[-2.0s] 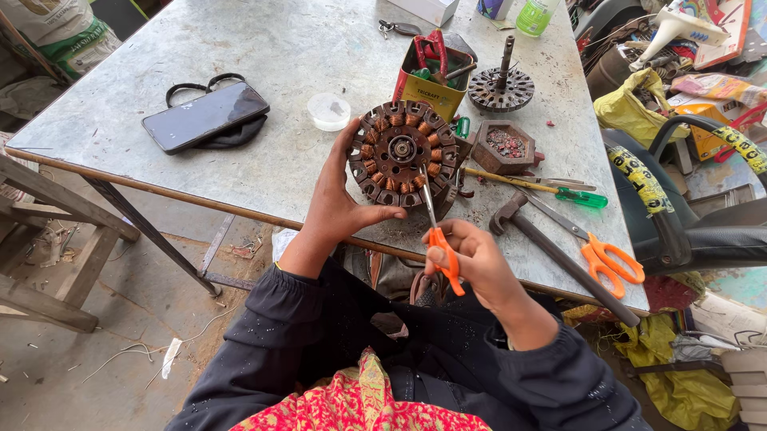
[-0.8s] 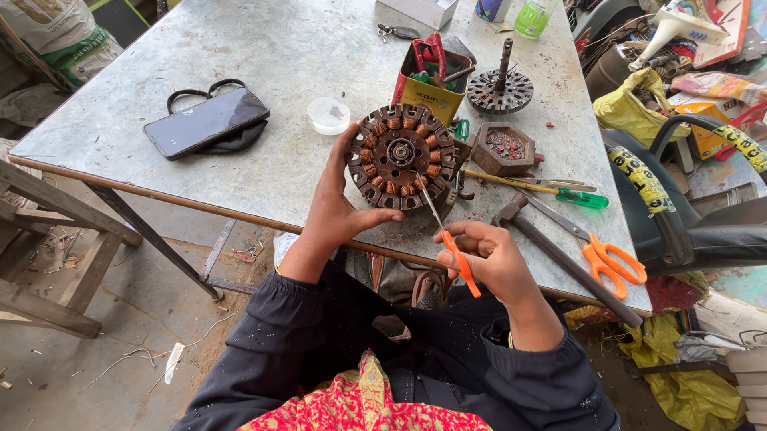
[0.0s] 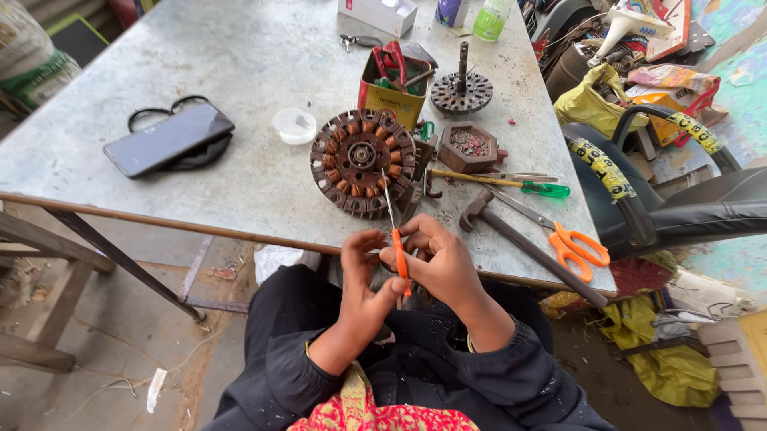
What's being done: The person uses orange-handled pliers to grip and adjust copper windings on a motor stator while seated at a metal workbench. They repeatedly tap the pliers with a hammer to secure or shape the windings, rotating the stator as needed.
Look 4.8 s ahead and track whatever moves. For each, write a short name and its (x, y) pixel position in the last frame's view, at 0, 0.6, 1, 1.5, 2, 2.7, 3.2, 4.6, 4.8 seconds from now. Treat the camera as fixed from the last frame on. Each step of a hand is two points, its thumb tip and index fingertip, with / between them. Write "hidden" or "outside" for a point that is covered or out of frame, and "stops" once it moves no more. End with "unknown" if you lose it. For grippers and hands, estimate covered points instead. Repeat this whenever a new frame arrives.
small orange-handled scissors: (395, 235) (391, 235) (378, 234) (360, 239) (357, 239) (361, 241) (362, 244) (366, 239) (367, 240)
claw hammer: (527, 248) (527, 248) (514, 237) (514, 217) (455, 239) (460, 241) (446, 231) (451, 216) (465, 224)
left hand: (404, 283)/(369, 227) (411, 277)/(400, 221) (368, 264)/(389, 219) (340, 262)/(368, 225) (331, 261)/(367, 226) (367, 256)/(359, 232) (375, 260)/(356, 230) (393, 270)/(355, 225) (393, 271)/(355, 226)
right hand: (387, 258)/(400, 240) (404, 271)/(402, 255) (508, 240)/(515, 224) (508, 237)/(513, 216) (429, 246)/(433, 220) (443, 249)/(444, 222) (427, 238)/(428, 208) (443, 231)/(442, 195) (442, 230)/(442, 198)

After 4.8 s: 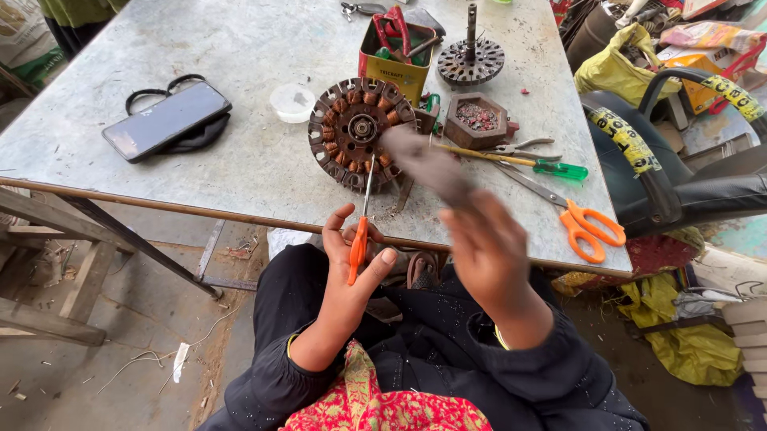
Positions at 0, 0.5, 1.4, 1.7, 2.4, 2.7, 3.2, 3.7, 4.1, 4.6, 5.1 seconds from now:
small orange-handled scissors: (363, 221) (364, 221) (332, 227) (353, 229) (409, 266) (428, 240) (425, 221) (428, 214) (419, 203) (416, 210) (416, 211)
claw hammer: (461, 204) (431, 200) (517, 223) (533, 225) stops
left hand: (390, 253)/(351, 207) (391, 253)/(357, 208) (290, 226)/(333, 218) (318, 244)/(347, 212) (443, 343)/(419, 242) (410, 286)/(369, 216) (383, 261)/(349, 210) (378, 260)/(347, 209) (380, 261)/(349, 210) (374, 260)/(345, 210) (376, 257)/(342, 208)
right hand: (439, 210)/(436, 176) (423, 206)/(421, 171) (498, 217)/(499, 186) (508, 216)/(502, 195) (411, 290)/(399, 265) (433, 271)/(421, 239) (431, 242)/(420, 225) (425, 241)/(424, 214) (423, 237)/(434, 196) (410, 240)/(421, 209) (407, 235)/(413, 211)

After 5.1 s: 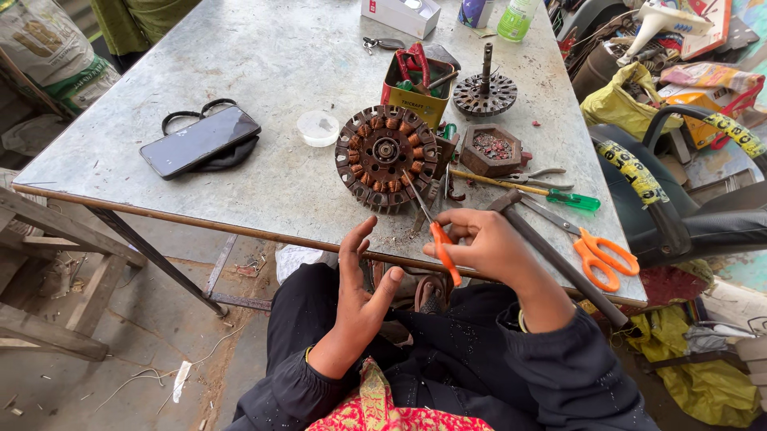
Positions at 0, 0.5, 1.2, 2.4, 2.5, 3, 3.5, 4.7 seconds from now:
small orange-handled scissors: (435, 227) (410, 236) (428, 220) (409, 234) (409, 232) (404, 231) (401, 235) (378, 237)
claw hammer: (551, 254) (551, 254) (551, 254) (551, 254) (551, 254) (551, 254) (551, 254) (518, 233)
left hand: (398, 271)/(366, 223) (412, 293)/(385, 229) (400, 269)/(349, 212) (392, 90)/(403, 110) (390, 92)/(399, 108) (376, 268)/(338, 209) (433, 275)/(380, 214) (389, 263)/(398, 241)
right hand: (427, 251)/(431, 228) (410, 253)/(395, 243) (423, 241)/(421, 228) (405, 253)/(407, 237) (404, 254)/(405, 242) (400, 249)/(410, 232) (394, 252)/(408, 254) (506, 240)/(514, 211)

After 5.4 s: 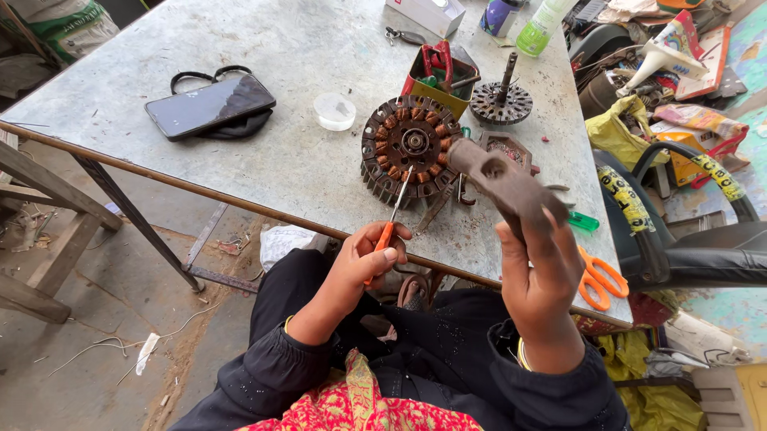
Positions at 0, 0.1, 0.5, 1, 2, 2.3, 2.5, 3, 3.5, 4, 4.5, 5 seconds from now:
claw hammer: (527, 221) (485, 224) (504, 217) (477, 213) (515, 208) (499, 213) (520, 216) (488, 212) (499, 215) (500, 214) (536, 250) (530, 243)
left hand: (391, 252)/(406, 234) (390, 252)/(405, 235) (386, 249)/(404, 235) (381, 242)/(401, 236) (372, 231)/(393, 233) (371, 224)/(391, 230) (372, 226)/(392, 232) (375, 225)/(392, 231) (378, 224)/(388, 231) (381, 222)/(394, 231) (387, 225)/(399, 234) (380, 227)/(393, 234)
right hand: (493, 224)/(512, 199) (464, 222)/(472, 189) (475, 218)/(482, 189) (454, 219)/(449, 176) (483, 212)/(508, 180) (474, 209)/(473, 168) (486, 210)/(505, 174) (460, 210)/(451, 165) (463, 204)/(456, 159) (473, 210)/(482, 174) (513, 244)/(512, 220) (507, 241)/(510, 220)

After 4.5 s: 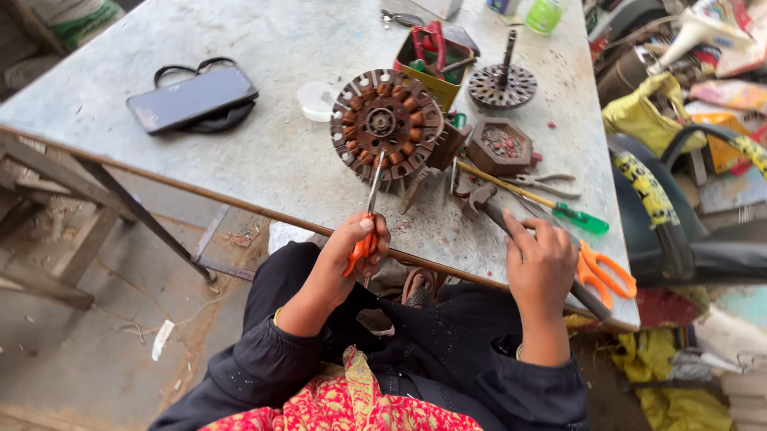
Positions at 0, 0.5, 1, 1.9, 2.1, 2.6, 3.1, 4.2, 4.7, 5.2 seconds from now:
small orange-handled scissors: (368, 218) (363, 216) (362, 218) (353, 223) (353, 220) (349, 218) (356, 221) (397, 224) (395, 224) (400, 219)
claw hammer: (530, 247) (524, 240) (521, 241) (546, 233) (416, 216) (427, 214) (518, 252) (538, 246) stops
left hand: (365, 223)/(380, 232) (357, 227)/(373, 233) (360, 228)/(373, 235) (361, 242)/(371, 235) (364, 239)/(372, 235) (357, 232)/(369, 231) (349, 230)/(369, 239) (350, 163)/(325, 115) (339, 99)/(362, 97) (339, 99)/(362, 92)
right hand: (508, 239)/(505, 214) (501, 236)/(503, 214) (501, 236)/(506, 217) (537, 266)/(544, 239) (433, 238)/(425, 198) (438, 235)/(426, 194) (517, 264)/(522, 238) (405, 234)/(386, 238) (401, 234)/(382, 239) (413, 232)/(385, 234)

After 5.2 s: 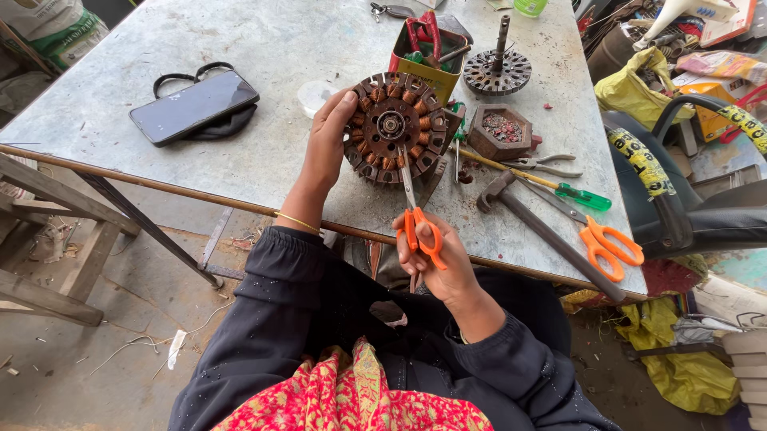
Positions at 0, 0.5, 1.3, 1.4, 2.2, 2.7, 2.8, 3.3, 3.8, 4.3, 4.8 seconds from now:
right hand: (428, 224)/(399, 227) (433, 226)/(404, 230) (414, 232)/(400, 233) (422, 230)/(406, 232) (427, 226)/(414, 233) (426, 230)/(402, 234) (411, 238)/(400, 234) (410, 242)/(415, 228) (424, 233)/(406, 232) (412, 235)/(406, 230) (421, 232)/(404, 227)

